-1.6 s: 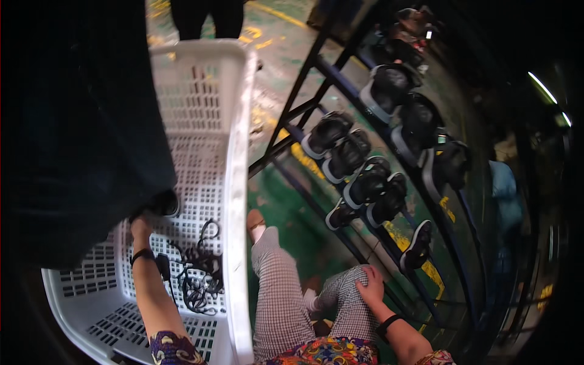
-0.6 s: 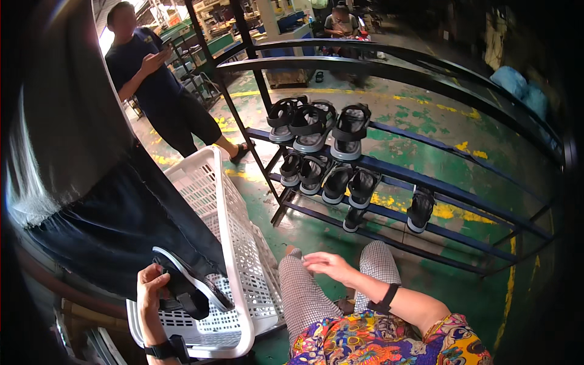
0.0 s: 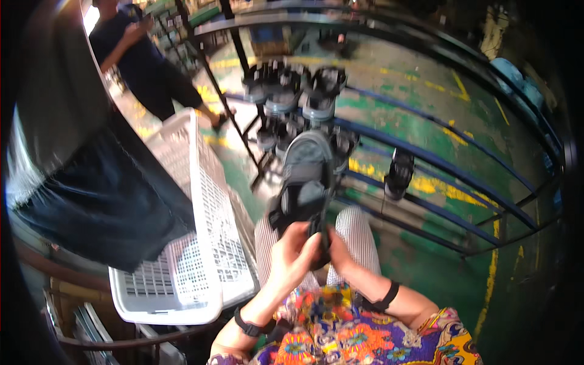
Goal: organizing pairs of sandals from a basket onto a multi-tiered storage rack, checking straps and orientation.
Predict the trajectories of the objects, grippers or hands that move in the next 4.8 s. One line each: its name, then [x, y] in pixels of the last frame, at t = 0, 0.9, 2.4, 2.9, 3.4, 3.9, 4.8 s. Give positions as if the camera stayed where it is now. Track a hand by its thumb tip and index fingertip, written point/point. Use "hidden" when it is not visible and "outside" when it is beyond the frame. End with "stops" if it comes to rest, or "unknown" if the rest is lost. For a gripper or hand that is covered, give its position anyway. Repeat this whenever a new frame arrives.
black sandal with grey sole: [304, 196] [326, 219] [313, 238] [311, 246] [309, 251] [306, 253] [308, 258]
left hand: [317, 237]/[314, 230] [320, 255]/[304, 252] [303, 251]/[304, 242] [308, 258]/[310, 246] [306, 268]/[316, 256] [309, 266]/[313, 259] [303, 271]/[303, 270]
right hand: [321, 229]/[311, 226] [339, 256]/[338, 243] [341, 260]/[341, 240] [339, 267]/[339, 245] stops

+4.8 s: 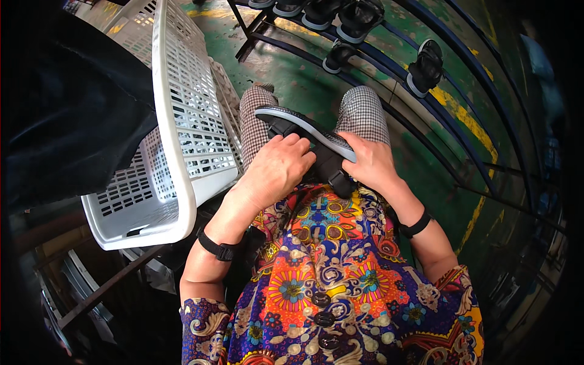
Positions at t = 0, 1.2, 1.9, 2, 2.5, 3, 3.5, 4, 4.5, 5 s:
black sandal with grey sole: [308, 146] [310, 129] [392, 89] [389, 88] [389, 88] [411, 76] [457, 10] [467, 30] [464, 28] [476, 33]
left hand: [302, 165]/[302, 164] [303, 147]/[312, 136] [307, 161]/[319, 152] [311, 160]/[323, 152] [313, 163]/[322, 155] [311, 171]/[320, 167] [304, 174]/[313, 167] [300, 182]/[308, 170] [196, 151]/[200, 132] [120, 116]/[108, 108]
right hand: [349, 160]/[344, 134] [350, 156]/[336, 139] [392, 130]/[368, 111] [391, 131]/[368, 113] [389, 129]/[359, 115] [397, 101]/[402, 98] [452, 33]/[453, 34] [463, 47]/[462, 49] [465, 50]/[464, 48] [484, 61]/[481, 58]

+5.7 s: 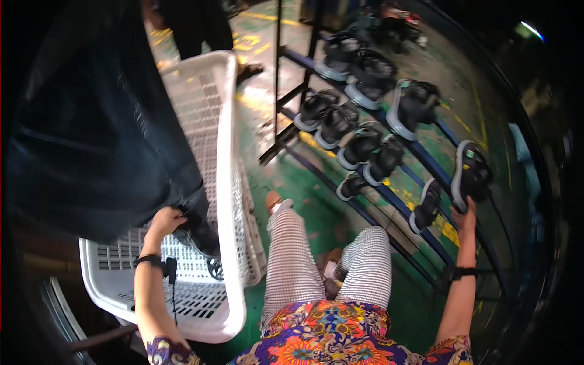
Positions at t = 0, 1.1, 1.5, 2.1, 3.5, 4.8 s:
black sandal with grey sole: [185, 228] [193, 205] [191, 211] [193, 231] [158, 222] [374, 238]
left hand: [183, 220]/[179, 218] [109, 216]/[130, 211] [95, 212]/[112, 204] [137, 198]/[153, 188] [147, 208]/[144, 200] [349, 276]/[346, 275]
right hand: [465, 209]/[470, 203] [255, 273]/[246, 248] [203, 269]/[199, 236] [197, 259]/[208, 239] [205, 272]/[212, 261] [373, 272]/[367, 251]

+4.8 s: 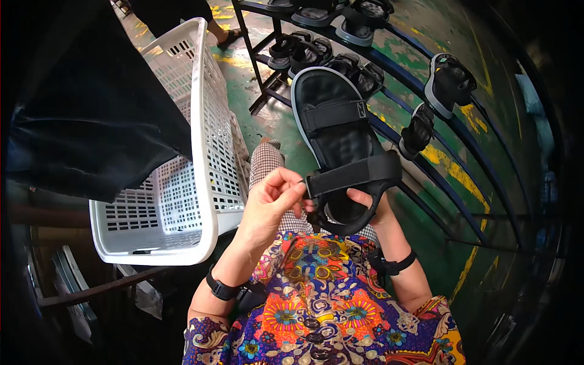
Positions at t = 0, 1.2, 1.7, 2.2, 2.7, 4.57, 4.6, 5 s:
black sandal with grey sole: [339, 149] [314, 160] [358, 153] [357, 152] [408, 121] [399, 43] stops
black sandal with grey sole: hidden hidden hidden hidden hidden [191, 179] [185, 177] [150, 141]
left hand: [302, 184]/[302, 185] [331, 193]/[332, 187] [277, 188]/[287, 178] [289, 203]/[297, 196] [252, 209]/[261, 199] [192, 175]/[192, 173] [185, 171]/[186, 170] [143, 129]/[152, 137]
right hand: [349, 193]/[343, 173] [339, 199]/[348, 171] [367, 181]/[335, 172] [368, 183]/[336, 176] [402, 145]/[387, 126] [427, 74]/[437, 73] [426, 78]/[437, 75] [232, 204]/[216, 136]

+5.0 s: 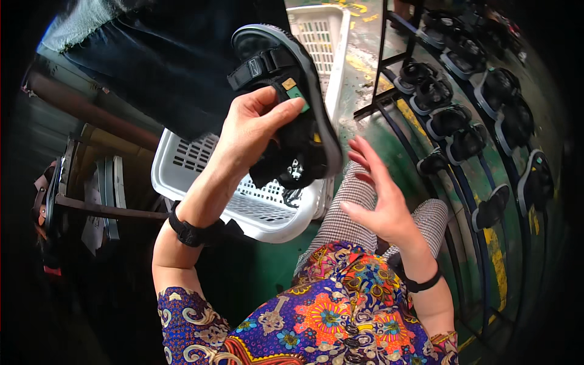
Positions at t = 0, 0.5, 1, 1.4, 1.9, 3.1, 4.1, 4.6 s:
black sandal with grey sole: [290, 108] [391, 161] [400, 213] [402, 222] [387, 248] [393, 250] [389, 248] [388, 246]
left hand: [301, 98]/[303, 108] [415, 223]/[425, 193] [369, 164]/[377, 175] [389, 216]/[396, 203] [379, 233]/[382, 226] [397, 230]/[395, 232] [391, 255]/[404, 227] [412, 208]/[415, 206]
right hand: [347, 204]/[361, 139] [407, 225]/[422, 195] [415, 257]/[420, 235] [417, 259]/[416, 243] [408, 269]/[403, 260] [399, 251]/[409, 245] [407, 248]/[415, 246] [386, 259]/[395, 259]

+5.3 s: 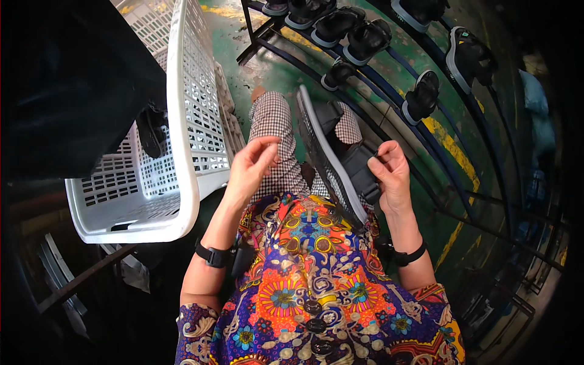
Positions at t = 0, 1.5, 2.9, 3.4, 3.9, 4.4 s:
black sandal with grey sole: [335, 155] [303, 141] [353, 92] stops
black sandal with grey sole: [151, 130] [151, 130] [151, 130] [151, 130] [160, 140] [134, 166]
left hand: [274, 148]/[279, 142] [305, 159]/[310, 151] [306, 167]/[309, 161] [134, 108]/[144, 99] [163, 136]/[162, 140] [108, 176]/[114, 190]
right hand: [366, 163]/[377, 154] [341, 153]/[344, 141] [323, 147]/[324, 144] [333, 146]/[331, 143] [327, 149]/[327, 146] [238, 148]/[224, 141]

